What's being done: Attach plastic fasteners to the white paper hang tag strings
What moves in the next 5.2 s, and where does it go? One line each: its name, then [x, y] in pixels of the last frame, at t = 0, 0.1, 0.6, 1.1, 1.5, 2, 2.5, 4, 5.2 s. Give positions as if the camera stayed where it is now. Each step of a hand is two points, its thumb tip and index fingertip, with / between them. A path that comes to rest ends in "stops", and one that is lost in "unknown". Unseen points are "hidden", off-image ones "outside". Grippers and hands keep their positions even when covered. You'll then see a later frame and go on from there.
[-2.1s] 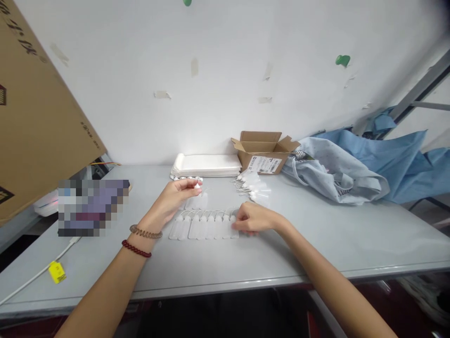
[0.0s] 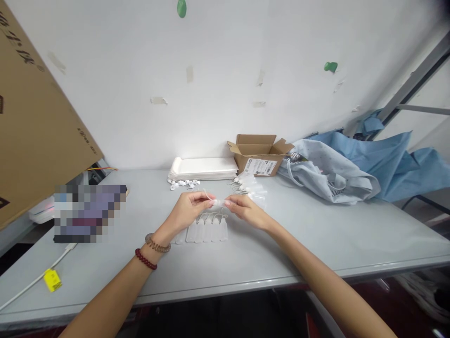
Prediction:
translucent white tag: [221, 203] [221, 203] [222, 203] [223, 203] [222, 203] [223, 205] [221, 200] [222, 203] [256, 201]
left hand: [216, 203]/[216, 201] [217, 203]/[216, 202] [218, 202]/[218, 212] [219, 202]/[219, 209] [219, 206]/[220, 202] [220, 207]/[220, 205] [216, 197]/[214, 210] [219, 204]/[214, 218] [191, 185]/[197, 185]
right hand: [225, 201]/[232, 213] [225, 202]/[235, 213] [225, 201]/[233, 213] [225, 198]/[226, 214] [226, 198]/[227, 214] [226, 198]/[232, 214] [225, 200]/[224, 204] [227, 197]/[231, 209] [260, 191]/[258, 189]

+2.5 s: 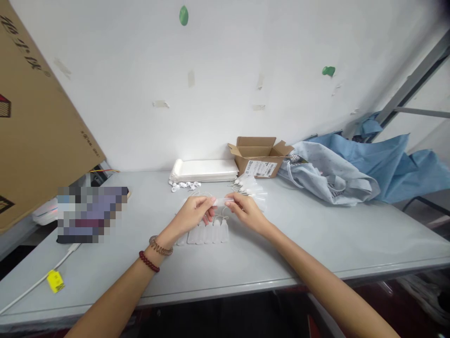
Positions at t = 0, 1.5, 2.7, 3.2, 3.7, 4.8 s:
translucent white tag: [221, 202] [223, 205] [257, 202] [257, 202] hidden hidden
left hand: [217, 198]/[215, 212] [220, 206]/[215, 219] [192, 187]/[198, 187] [182, 190]/[187, 195] [181, 193]/[184, 193] [227, 243]/[224, 224]
right hand: [226, 202]/[225, 205] [228, 199]/[232, 211] [261, 193]/[259, 190] [257, 194]/[260, 190] [230, 229]/[225, 228] [230, 217]/[227, 218]

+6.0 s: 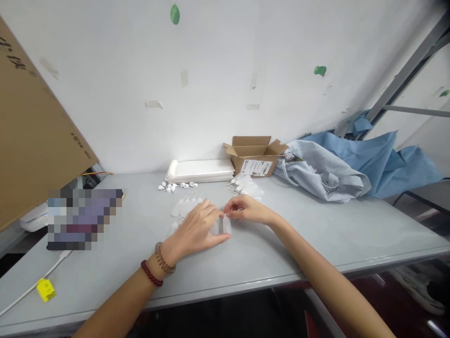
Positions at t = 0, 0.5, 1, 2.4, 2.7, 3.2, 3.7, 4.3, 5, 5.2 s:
translucent white tag: [227, 224] [227, 210] [225, 206] [217, 204] [215, 203] [213, 203] [217, 206] [220, 208] stops
small white plastic fastener: hidden hidden hidden [198, 207] [199, 205] [199, 203] [201, 204] [211, 209] [213, 206] [213, 205]
left hand: [228, 236]/[224, 220] [226, 222]/[221, 214] [223, 217]/[220, 213] [216, 202]/[215, 203] [210, 199]/[213, 200] [215, 204]/[213, 195] [217, 206]/[213, 204] [218, 213]/[213, 213] [216, 210]/[218, 209] [216, 206]/[216, 216]
right hand: [228, 216]/[225, 216] [231, 201]/[228, 199] [228, 201]/[225, 199] [217, 211]/[216, 201] [220, 206]/[216, 199] [223, 205]/[214, 201] [224, 207]/[214, 205] [222, 211]/[217, 202] [222, 208]/[222, 201] [221, 208]/[222, 201]

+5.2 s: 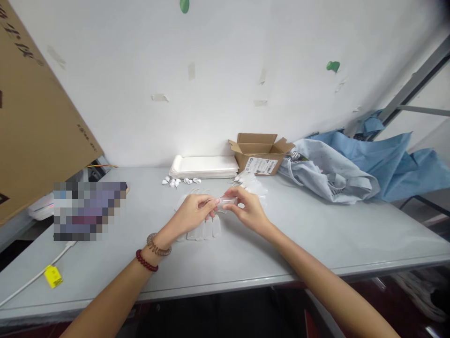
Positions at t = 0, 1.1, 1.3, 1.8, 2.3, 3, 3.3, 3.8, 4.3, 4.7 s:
translucent white tag: [225, 202] [225, 201] [222, 199] [223, 203] [223, 200] [223, 204] [224, 202] [257, 187] [258, 198] [258, 199]
left hand: [220, 202]/[220, 212] [221, 199]/[214, 213] [218, 195]/[213, 209] [221, 204]/[219, 210] [220, 199]/[218, 208] [222, 203]/[212, 218] [221, 201]/[213, 214] [178, 183]/[183, 182] [181, 190]/[195, 184] [179, 189]/[191, 187]
right hand: [225, 204]/[226, 197] [225, 203]/[225, 197] [226, 202]/[222, 197] [227, 199]/[230, 209] [226, 197]/[225, 202] [225, 203]/[227, 214] [228, 197]/[238, 211] [260, 180]/[258, 181] [259, 196]/[258, 193] [260, 199]/[258, 195]

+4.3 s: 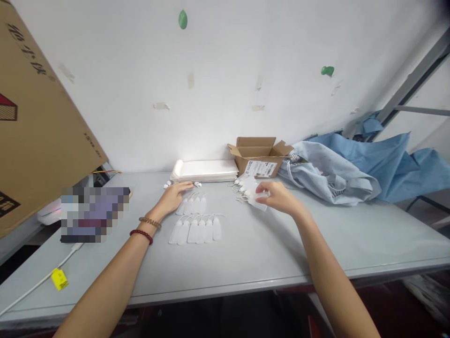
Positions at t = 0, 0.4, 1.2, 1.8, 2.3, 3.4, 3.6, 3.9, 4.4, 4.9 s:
translucent white tag: [217, 229] [217, 229] [216, 229] [219, 209] [218, 209] [219, 202] stops
small white plastic fastener: hidden hidden [180, 188] [208, 197] [211, 200] stops
left hand: [182, 194]/[195, 187] [180, 193]/[192, 191] [180, 192]/[184, 188] [210, 200]/[211, 195] [212, 203]/[212, 199] [214, 203]/[211, 202] [213, 198]/[213, 199] [215, 201]/[214, 201] [214, 196]/[214, 209] [214, 197]/[216, 208]
right hand: [258, 199]/[258, 196] [260, 201]/[258, 198] [217, 233]/[215, 236] [224, 217]/[216, 216] [224, 212]/[219, 219] [227, 199]/[227, 200] stops

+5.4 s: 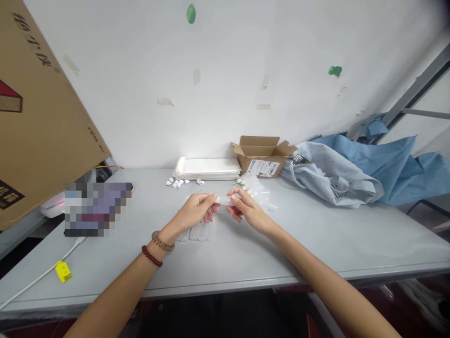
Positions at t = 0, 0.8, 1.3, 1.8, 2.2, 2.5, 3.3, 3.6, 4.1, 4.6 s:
translucent white tag: [224, 200] [225, 200] [225, 200] [224, 200] [223, 199] [224, 199] [225, 202] [224, 200] [246, 180] [252, 181]
left hand: [220, 196]/[219, 210] [221, 200]/[221, 203] [220, 199]/[218, 212] [221, 200]/[219, 208] [219, 196]/[220, 212] [220, 196]/[220, 212] [221, 201]/[216, 214] [218, 197]/[215, 208] [179, 191]/[183, 186] [178, 192]/[185, 187]
right hand: [232, 195]/[231, 198] [232, 199]/[231, 203] [232, 199]/[232, 205] [232, 198]/[231, 203] [231, 200]/[228, 196] [231, 200]/[227, 197] [230, 202]/[230, 209] [231, 198]/[230, 205] [252, 182]/[248, 178] [258, 180]/[255, 174]

